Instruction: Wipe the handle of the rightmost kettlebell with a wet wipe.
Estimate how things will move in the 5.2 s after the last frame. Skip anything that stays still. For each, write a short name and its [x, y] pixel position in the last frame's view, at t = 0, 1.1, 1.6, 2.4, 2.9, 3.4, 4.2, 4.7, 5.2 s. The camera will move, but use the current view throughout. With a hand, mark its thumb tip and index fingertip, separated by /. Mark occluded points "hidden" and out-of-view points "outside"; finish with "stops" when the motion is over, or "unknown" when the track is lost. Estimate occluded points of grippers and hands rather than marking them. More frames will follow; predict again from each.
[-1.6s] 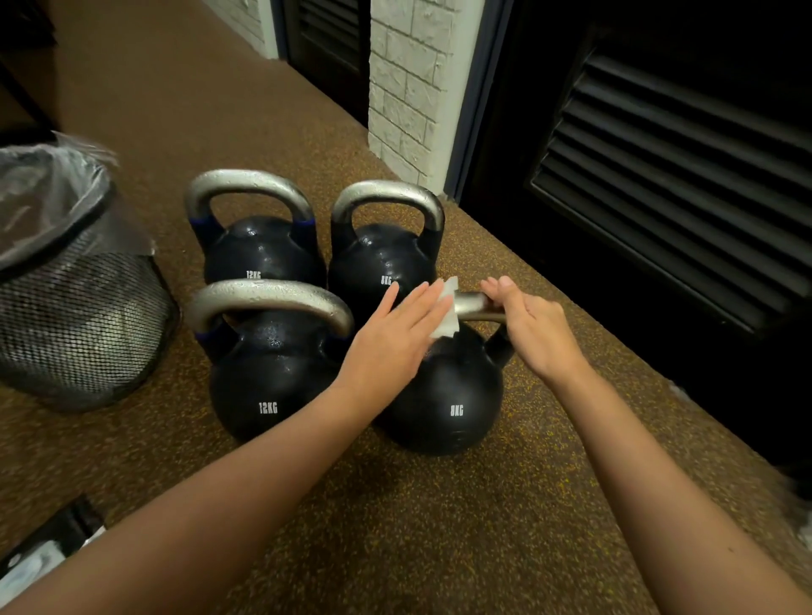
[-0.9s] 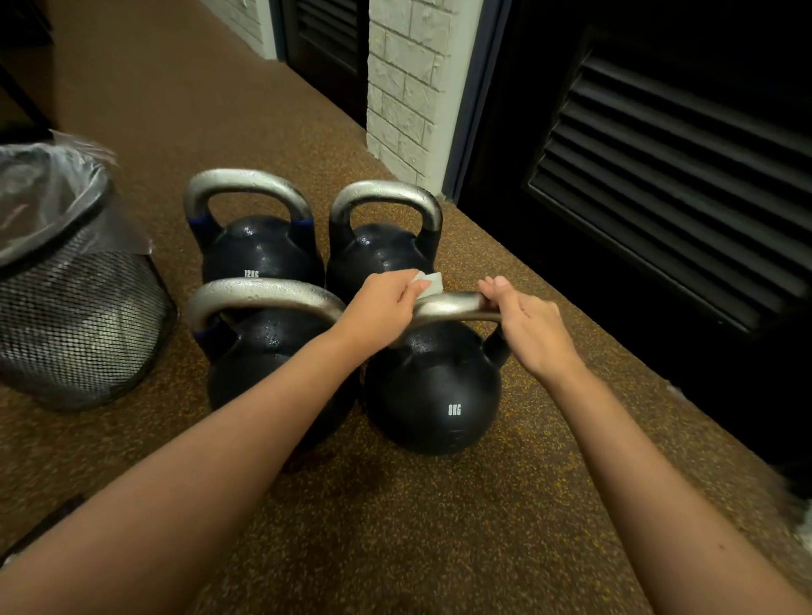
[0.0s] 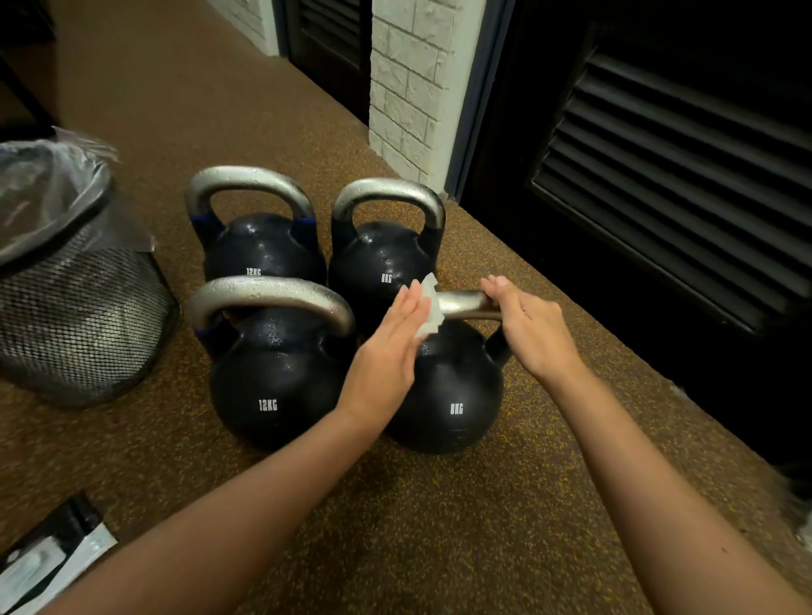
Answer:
white wet wipe: [430, 304] [430, 303] [463, 312] [401, 321] [397, 327] [426, 323] [406, 340] [410, 306] [404, 302]
left hand: [421, 334]/[420, 295] [426, 323]/[425, 288] [441, 339]/[463, 301] [405, 351]/[395, 310] [414, 351]/[391, 317] [422, 364]/[434, 316] [390, 375]/[409, 327] [404, 327]/[408, 290] [398, 308]/[405, 290]
right hand: [500, 279]/[479, 283] [497, 278]/[481, 289] [499, 276]/[477, 285] [495, 278]/[479, 290] [483, 285]/[478, 271] [486, 297]/[476, 278] [487, 295]/[476, 277] [487, 293]/[479, 274] [480, 312]/[475, 281]

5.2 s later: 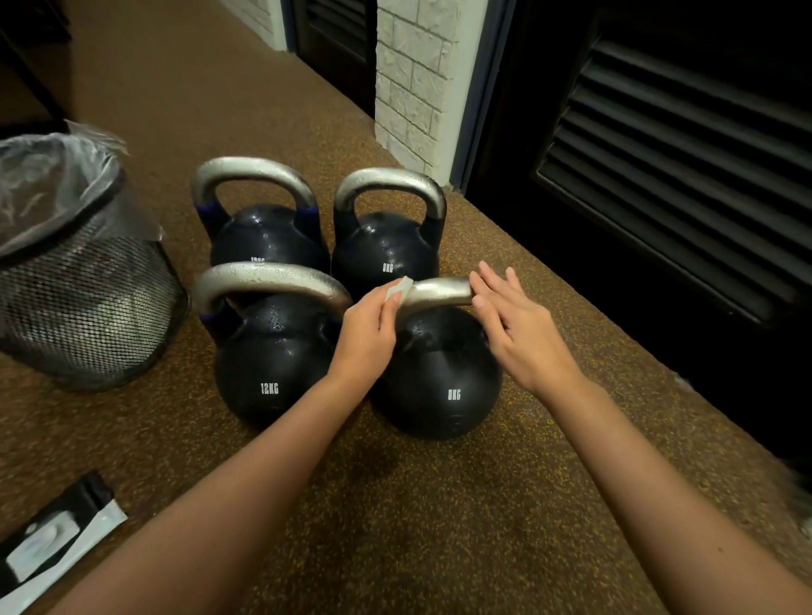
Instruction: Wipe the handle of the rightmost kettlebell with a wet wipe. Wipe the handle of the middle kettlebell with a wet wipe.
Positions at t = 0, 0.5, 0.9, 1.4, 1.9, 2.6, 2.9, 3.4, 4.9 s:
white wet wipe: [401, 288] [396, 287] [449, 273] [482, 289] [416, 289] [388, 316] [381, 313] [331, 291] [337, 280]
left hand: [395, 294]/[402, 277] [392, 293]/[407, 297] [442, 274]/[444, 288] [460, 310]/[483, 275] [406, 299]/[421, 269] [392, 335]/[381, 297] [382, 319]/[397, 322] [311, 263]/[314, 267] [264, 286]/[265, 257]
right hand: [475, 297]/[471, 267] [476, 308]/[473, 273] [477, 309]/[477, 273] [506, 288]/[504, 258] [483, 297]/[481, 267] [469, 295]/[466, 267] [439, 277]/[435, 250] [337, 284]/[333, 288] [356, 301]/[340, 276]

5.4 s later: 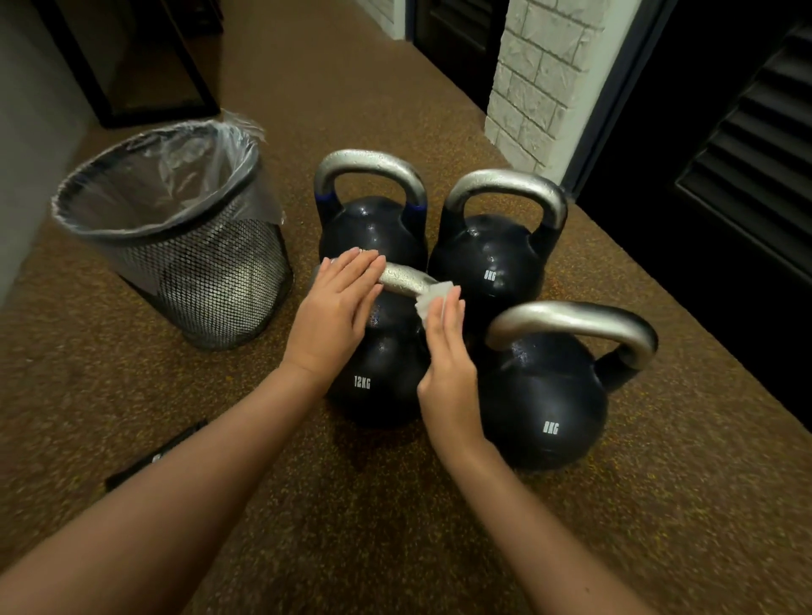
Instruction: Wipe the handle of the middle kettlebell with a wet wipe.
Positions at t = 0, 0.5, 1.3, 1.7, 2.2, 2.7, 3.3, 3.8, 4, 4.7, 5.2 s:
white wet wipe: [433, 299] [440, 306] [435, 313] [445, 295] [450, 289] [449, 284] [441, 283] [423, 290] [436, 316] [442, 280] [438, 278]
left hand: [375, 285]/[379, 256] [369, 280]/[369, 253] [359, 293]/[370, 256] [357, 294]/[372, 257] [356, 298]/[375, 263] [351, 297]/[373, 258] [354, 297]/[372, 258] [356, 299]/[372, 256] [357, 299]/[371, 256] [351, 302]/[371, 256] [349, 303]/[371, 255]
right hand: [443, 357]/[446, 294] [439, 361]/[447, 302] [418, 360]/[443, 308] [436, 331]/[454, 284] [456, 320]/[443, 279] [461, 317]/[435, 283] [446, 321]/[447, 269] [428, 360]/[437, 288] [431, 376]/[444, 305] [454, 308]/[423, 287] [454, 302]/[434, 265]

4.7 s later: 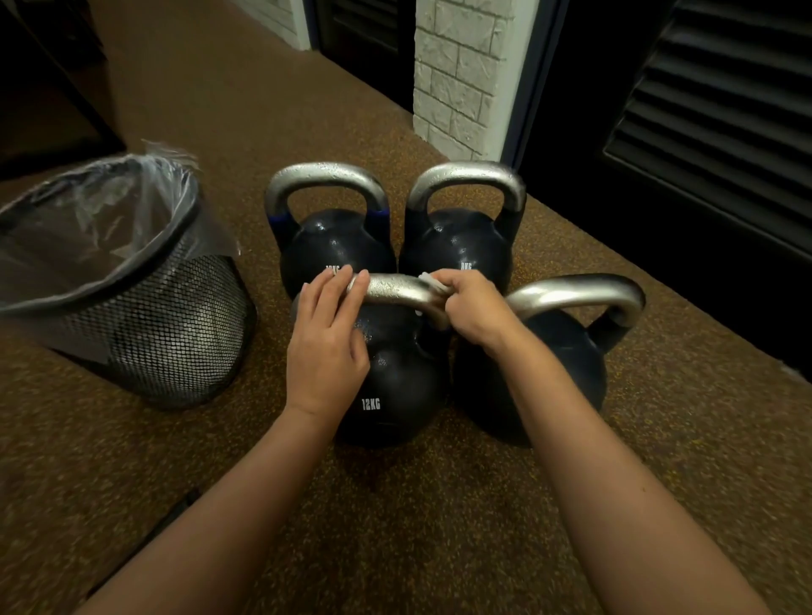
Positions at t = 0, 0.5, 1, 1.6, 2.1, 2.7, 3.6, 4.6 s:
white wet wipe: [431, 280] [427, 279] [416, 297] [443, 310] [442, 319] [412, 273] [410, 291] [434, 287]
right hand: [449, 306]/[413, 292] [450, 300]/[420, 267] [435, 361]/[429, 284] [451, 363]/[457, 294] [448, 362]/[454, 299] [440, 289]/[403, 266] [437, 343]/[418, 281] [447, 322]/[439, 270]

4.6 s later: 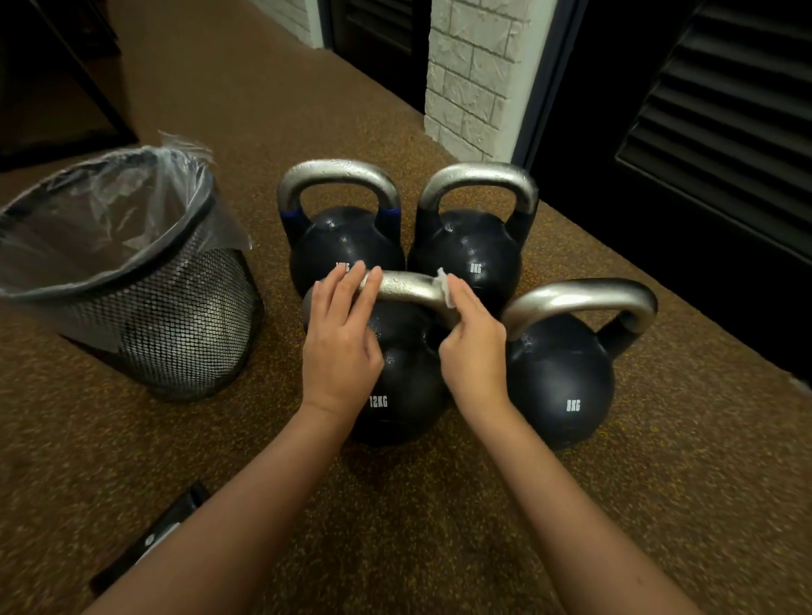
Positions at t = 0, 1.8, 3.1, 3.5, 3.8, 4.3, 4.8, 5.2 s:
white wet wipe: [445, 287] [489, 319] [397, 270] [400, 265] [405, 272] [399, 278] [414, 272] [398, 272]
left hand: [359, 321]/[369, 266] [357, 323]/[369, 266] [364, 309]/[351, 263] stops
right hand: [458, 322]/[451, 270] [505, 324]/[488, 317] [421, 313]/[403, 259] [423, 317]/[390, 260] [430, 321]/[399, 260] [434, 339]/[402, 279] [448, 300]/[406, 274] [434, 293]/[395, 264]

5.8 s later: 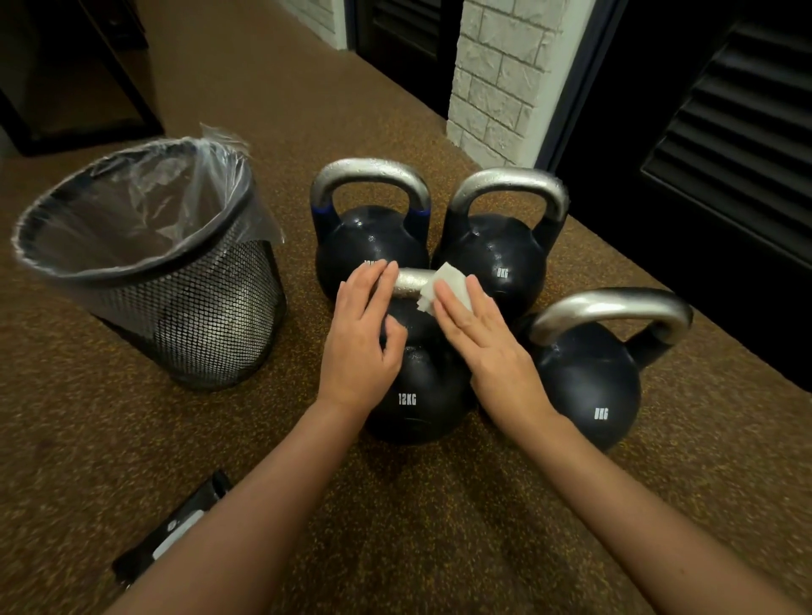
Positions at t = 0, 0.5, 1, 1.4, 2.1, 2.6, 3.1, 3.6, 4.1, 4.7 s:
white wet wipe: [444, 289] [451, 299] [467, 298] [436, 272] [446, 271] [491, 337] [435, 314] [423, 317] [422, 318] [473, 321]
right hand: [470, 340]/[440, 292] [478, 335]/[448, 303] [508, 349]/[463, 302] [470, 314]/[439, 260] [472, 344]/[451, 274] [487, 359]/[498, 308] [430, 324]/[437, 300] [425, 329]/[420, 297] [430, 338]/[419, 305] [476, 343]/[465, 305]

